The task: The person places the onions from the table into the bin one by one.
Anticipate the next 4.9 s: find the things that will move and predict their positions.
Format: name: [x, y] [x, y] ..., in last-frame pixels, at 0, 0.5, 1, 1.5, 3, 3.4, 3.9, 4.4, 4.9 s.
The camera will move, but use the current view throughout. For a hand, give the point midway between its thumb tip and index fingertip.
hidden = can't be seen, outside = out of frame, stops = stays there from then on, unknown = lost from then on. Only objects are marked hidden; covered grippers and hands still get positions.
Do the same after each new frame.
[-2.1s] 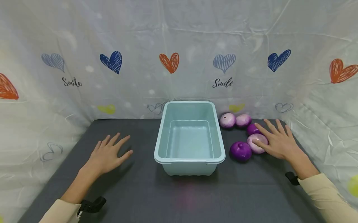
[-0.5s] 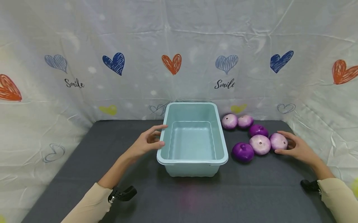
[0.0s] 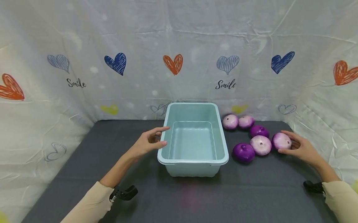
purple and white onion: [281, 142] [283, 138] [268, 130] [251, 123] [203, 131] [189, 154] stops
right hand: [266, 139] [268, 136] [256, 129] [241, 122] [203, 114] [217, 115] [239, 120] [251, 133] [248, 143]

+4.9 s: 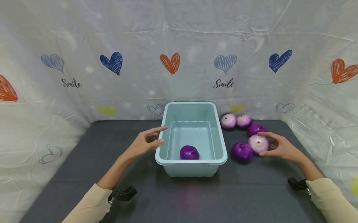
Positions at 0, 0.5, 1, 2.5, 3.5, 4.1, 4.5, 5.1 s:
purple and white onion: [258, 144] [259, 145] [262, 143] [255, 123] [232, 115] [214, 112] [209, 116] [194, 134]
right hand: [246, 143] [245, 144] [249, 141] [242, 121] [222, 113] [205, 111] [201, 113] [224, 114]

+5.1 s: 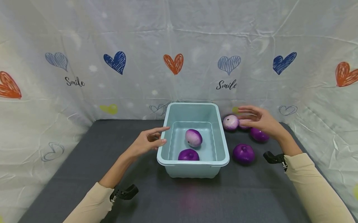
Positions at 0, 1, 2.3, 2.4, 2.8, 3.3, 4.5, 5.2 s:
purple and white onion: [259, 134] [259, 134] [261, 137] [262, 137] [265, 138] [262, 134] [237, 120] [217, 117]
right hand: [227, 116] [251, 128] [248, 134] [249, 134] [253, 135] [251, 131] [227, 118] [208, 114]

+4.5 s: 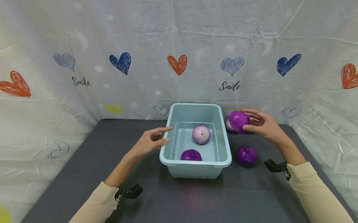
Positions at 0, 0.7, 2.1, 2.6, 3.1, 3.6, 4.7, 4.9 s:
purple and white onion: [239, 121] [220, 117] [205, 158] stops
purple and white onion: [247, 155] [247, 155] [247, 155] [247, 155] [247, 155] [246, 156] [252, 139] [254, 136]
right hand: [229, 119] [211, 115] [228, 123] [235, 137] [233, 149] [232, 152] [240, 136] [242, 132]

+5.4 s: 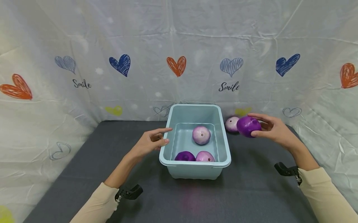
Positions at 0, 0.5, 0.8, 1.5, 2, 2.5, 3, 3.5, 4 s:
purple and white onion: [248, 127] [239, 120] [233, 118] [219, 118] [212, 123] [205, 148] stops
right hand: [237, 124] [228, 117] [222, 115] [207, 115] [203, 117] [213, 118] [234, 122] [244, 124] [239, 124]

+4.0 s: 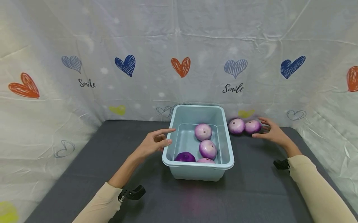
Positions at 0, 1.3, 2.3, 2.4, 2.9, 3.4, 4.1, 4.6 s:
purple and white onion: [253, 127] [256, 126] [252, 124] [251, 124] [246, 125] [236, 121] [217, 118] [191, 155]
right hand: [243, 125] [244, 124] [241, 121] [240, 122] [237, 123] [228, 119] [209, 116] [207, 118]

